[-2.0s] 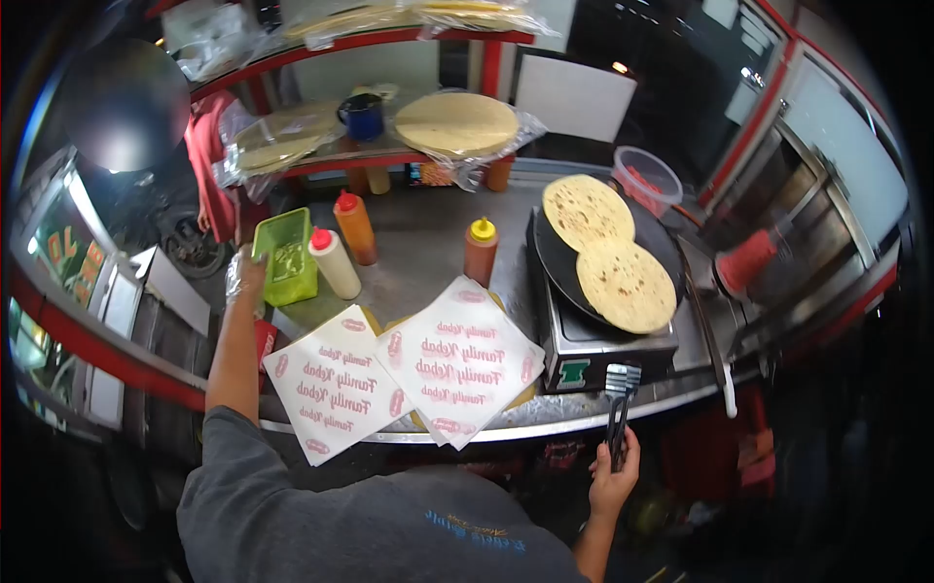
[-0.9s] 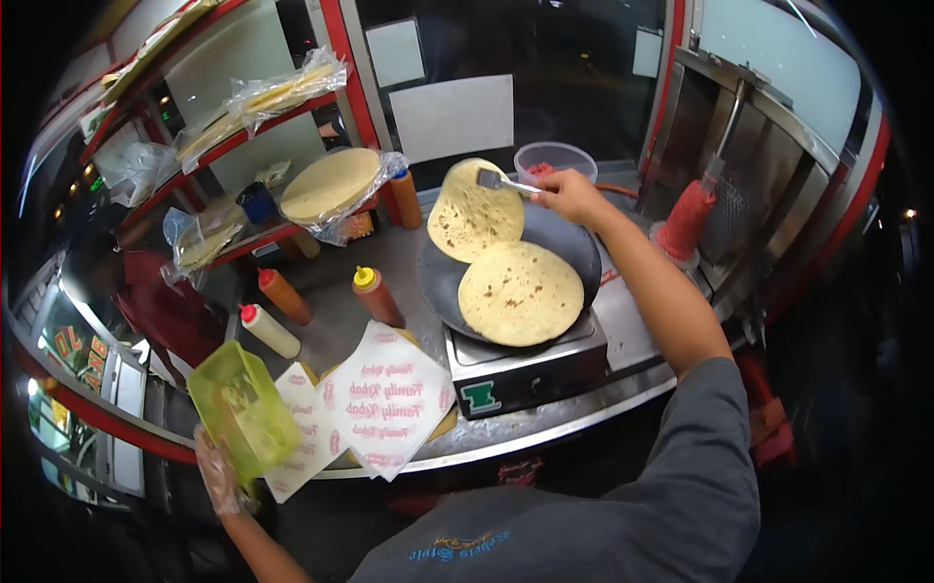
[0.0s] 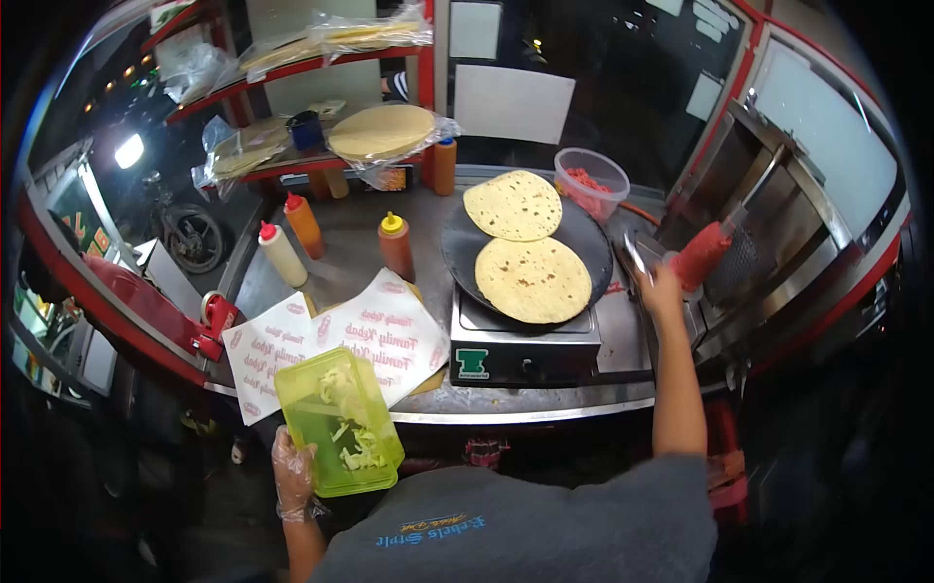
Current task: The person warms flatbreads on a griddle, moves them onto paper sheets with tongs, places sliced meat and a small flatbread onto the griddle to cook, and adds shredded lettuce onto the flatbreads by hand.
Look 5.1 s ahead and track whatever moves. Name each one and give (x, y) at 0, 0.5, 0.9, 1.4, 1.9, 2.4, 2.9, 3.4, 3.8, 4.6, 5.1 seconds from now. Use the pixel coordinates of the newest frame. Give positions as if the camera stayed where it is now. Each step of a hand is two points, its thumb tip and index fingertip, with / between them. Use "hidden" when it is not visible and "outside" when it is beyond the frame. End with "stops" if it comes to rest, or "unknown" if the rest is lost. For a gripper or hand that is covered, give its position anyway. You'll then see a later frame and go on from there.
green plastic lettuce container: (339, 423) (334, 370) (343, 378) (349, 414) (399, 397) (599, 504) (620, 486) (596, 470) (562, 477) (578, 490) (289, 381)
metal tongs: (636, 264) (617, 341) stops
red plastic bowl: hidden hidden hidden hidden hidden (672, 503) (663, 504) (646, 483) hidden hidden hidden
batch of shredded lettuce: hidden hidden hidden hidden hidden (674, 512) (630, 503) (595, 475) (561, 478) (578, 488) (284, 390)
left hand: (312, 445)/(306, 433) (303, 395)/(299, 379) (319, 408)/(313, 390) (346, 454)/(335, 439) (390, 425)/(373, 402) (588, 492)/(586, 482) (624, 484)/(624, 474) (590, 471)/(591, 457) (555, 475)/(555, 459) (543, 487)/(542, 472) (226, 412)/(236, 407)
right hand: (636, 268)/(649, 271) (575, 410)/(579, 407) (576, 440)/(576, 433) (582, 380)/(584, 377) (602, 404)/(605, 400) (651, 526)/(672, 529) (636, 529)/(671, 533) (629, 511)/(660, 513) (594, 400)/(593, 396) (666, 495)/(652, 490) (315, 410)/(316, 375)

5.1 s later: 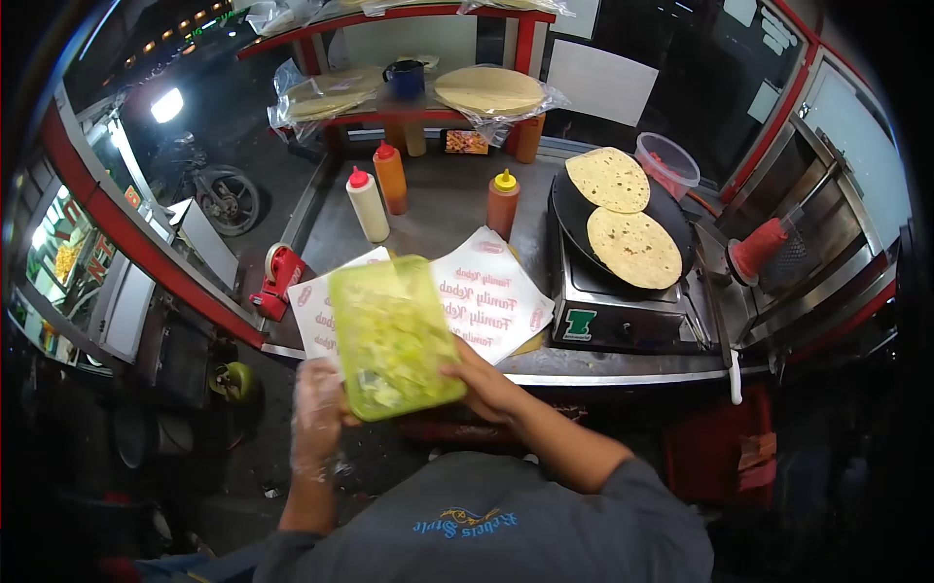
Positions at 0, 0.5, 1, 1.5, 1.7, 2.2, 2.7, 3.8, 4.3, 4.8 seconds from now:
green plastic lettuce container: (394, 338) (319, 197) (323, 182) stops
metal tongs: (695, 316) (695, 316) (695, 316) (696, 307) (700, 300) (684, 249) (694, 198) (678, 211) (660, 236) (510, 336)
batch of shredded lettuce: (397, 347) (325, 204) (330, 193) stops
left hand: (330, 374)/(336, 368) (322, 476)/(323, 467) (448, 467)/(460, 440) (583, 422)/(591, 396) (591, 421)/(588, 399) (520, 352)/(525, 345) (446, 325)/(436, 333) (444, 326)/(434, 334) (449, 326)/(442, 335) (467, 352)/(459, 353)
right hand: (439, 368)/(429, 331) (315, 211)/(344, 203) (592, 300)/(584, 294) (692, 319)/(703, 306) (706, 317)/(714, 293) (709, 256)/(698, 243) (707, 227)/(705, 208) (692, 230)/(689, 211) (675, 269)/(671, 230) (522, 373)/(529, 337)

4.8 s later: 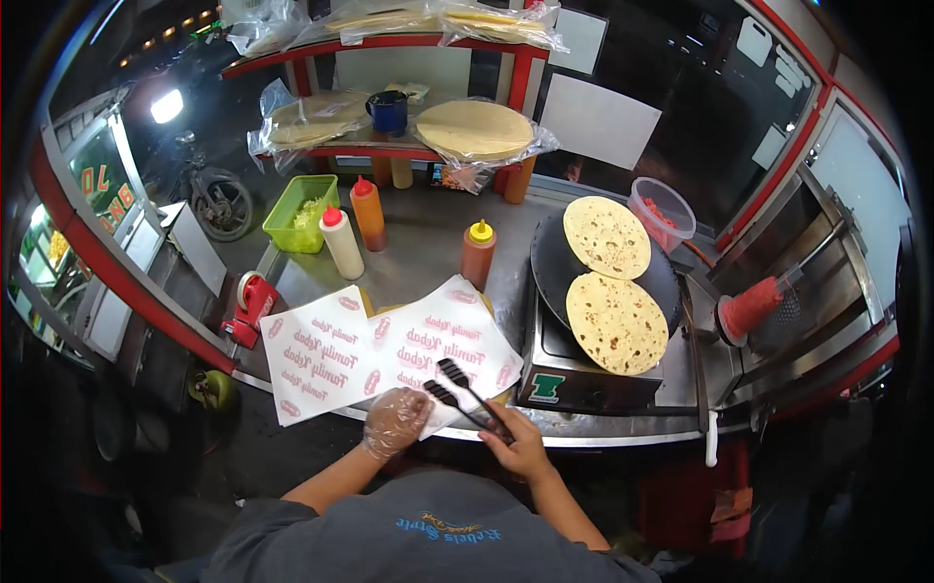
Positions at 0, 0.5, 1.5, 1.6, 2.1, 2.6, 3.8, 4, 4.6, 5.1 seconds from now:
metal tongs: (468, 399) (483, 379) (675, 297) (659, 321) (676, 319) (660, 334) (679, 311) (657, 326) (685, 318) (532, 339)
larger toasted flatbread: (617, 324) (617, 324) (617, 324) (617, 324) (617, 324) (617, 324) (617, 324) (617, 324) (637, 310) (489, 328)
left hand: (428, 406)/(420, 406) (430, 420)/(426, 414) (437, 414)/(429, 412) (438, 412)/(429, 410) (437, 411)/(429, 409) (438, 410)/(429, 409) (437, 410)/(428, 408) (438, 407)/(430, 406) (435, 407)/(428, 407) (398, 372)/(396, 365)
right hand: (480, 435)/(489, 401) (482, 409)/(504, 385) (680, 321)/(685, 308) (665, 350)/(672, 334) (677, 351)/(684, 339) (665, 363)/(673, 353) (673, 345)/(681, 331) (666, 349)/(672, 336) (704, 329)/(699, 336) (570, 373)/(565, 357)

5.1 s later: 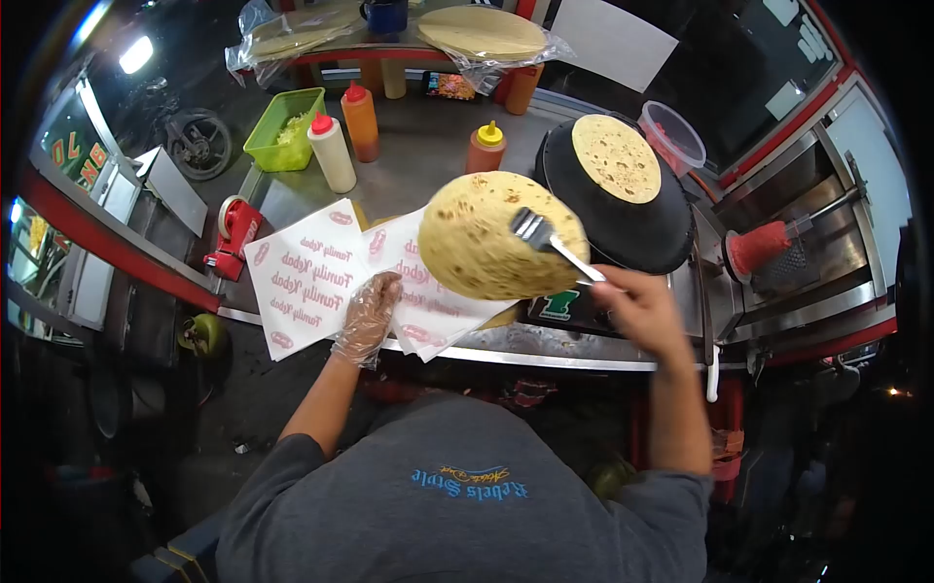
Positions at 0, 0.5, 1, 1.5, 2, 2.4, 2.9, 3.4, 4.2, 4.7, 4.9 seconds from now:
metal tongs: (556, 246) (482, 308) (676, 181) (714, 223) (731, 189) (665, 162) (365, 227) (366, 266) (684, 135) (661, 131) (671, 132)
smaller toasted flatbread: (616, 157) (616, 157) (614, 157) (628, 178) (628, 178) (621, 160) (331, 247) (309, 274) stops
larger toasted flatbread: (502, 236) (445, 258) (447, 271) stops
left hand: (398, 288)/(396, 281) (400, 292)/(392, 272) (415, 305)/(406, 299) (339, 276)/(337, 270) (309, 264)/(304, 257) (309, 264)/(304, 252) (251, 251)/(267, 240) (272, 266)/(259, 251) (370, 288)/(350, 276) stops
right hand: (595, 286)/(588, 269) (494, 338)/(503, 318) (683, 192)/(680, 205) (723, 224)/(725, 241) (747, 201)/(741, 214) (687, 185)/(687, 194) (399, 243)/(402, 248) (388, 296)/(395, 277) (697, 144)/(695, 142) (675, 139)/(670, 135) (684, 135)/(682, 130)

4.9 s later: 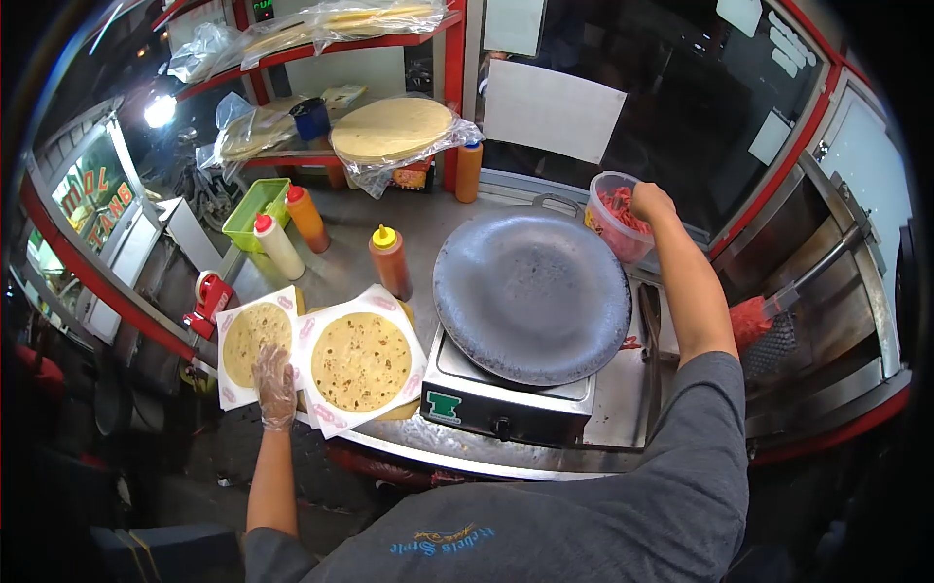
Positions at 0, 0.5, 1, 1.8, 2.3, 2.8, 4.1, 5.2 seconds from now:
metal tongs: (625, 204) (650, 199) (670, 181) (582, 280) (589, 303) (643, 226) (586, 332) (644, 349)
bunch of sliced red meat: (619, 210) (635, 204) (653, 185) (546, 290) (530, 295) stops
left hand: (289, 365)/(283, 355) (292, 364)/(283, 353) (293, 365)/(283, 351) (295, 366)/(284, 352) (292, 365)/(284, 353) (291, 360)/(282, 351) (293, 362)/(284, 352) (277, 348)/(263, 331)
right hand: (639, 206)/(639, 200) (654, 206)/(663, 208) (678, 196)/(682, 200) (608, 305)/(616, 295) (609, 322)/(619, 307) (653, 231)/(655, 223) (584, 357)/(605, 344) (636, 389)/(647, 378)

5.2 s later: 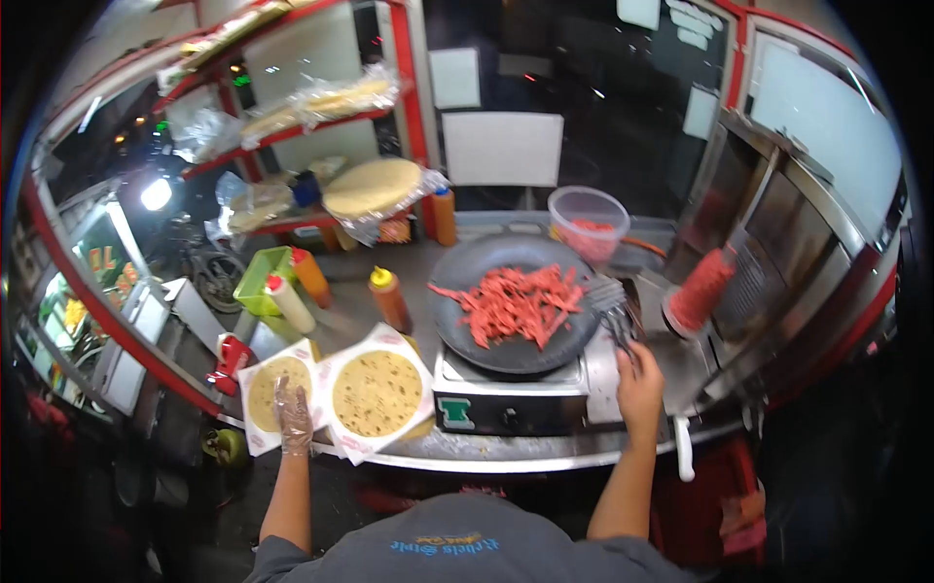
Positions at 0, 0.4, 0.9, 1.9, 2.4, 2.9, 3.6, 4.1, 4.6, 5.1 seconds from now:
metal tongs: (616, 319) (549, 410) (522, 425) (497, 444) (522, 414) (486, 423) stops
plastic bag of small flatbreads: (343, 98) (343, 98) (369, 88) (357, 88) (353, 94) (351, 103) (356, 91) (356, 87) (352, 86) (349, 82)
left hand: (300, 389)/(285, 377) (320, 142)/(321, 131) (375, 86)/(360, 87) (353, 92)/(344, 91) (335, 94)/(337, 95) (337, 97)/(352, 81) (334, 79)/(336, 75) (338, 82)/(327, 85) (337, 71)/(337, 57) (323, 65)/(336, 52)
right hand: (618, 354)/(627, 344) (553, 449)/(558, 430) (522, 454)/(541, 436) (510, 469)/(524, 443) (515, 453)/(524, 436) (478, 449)/(500, 436) stops

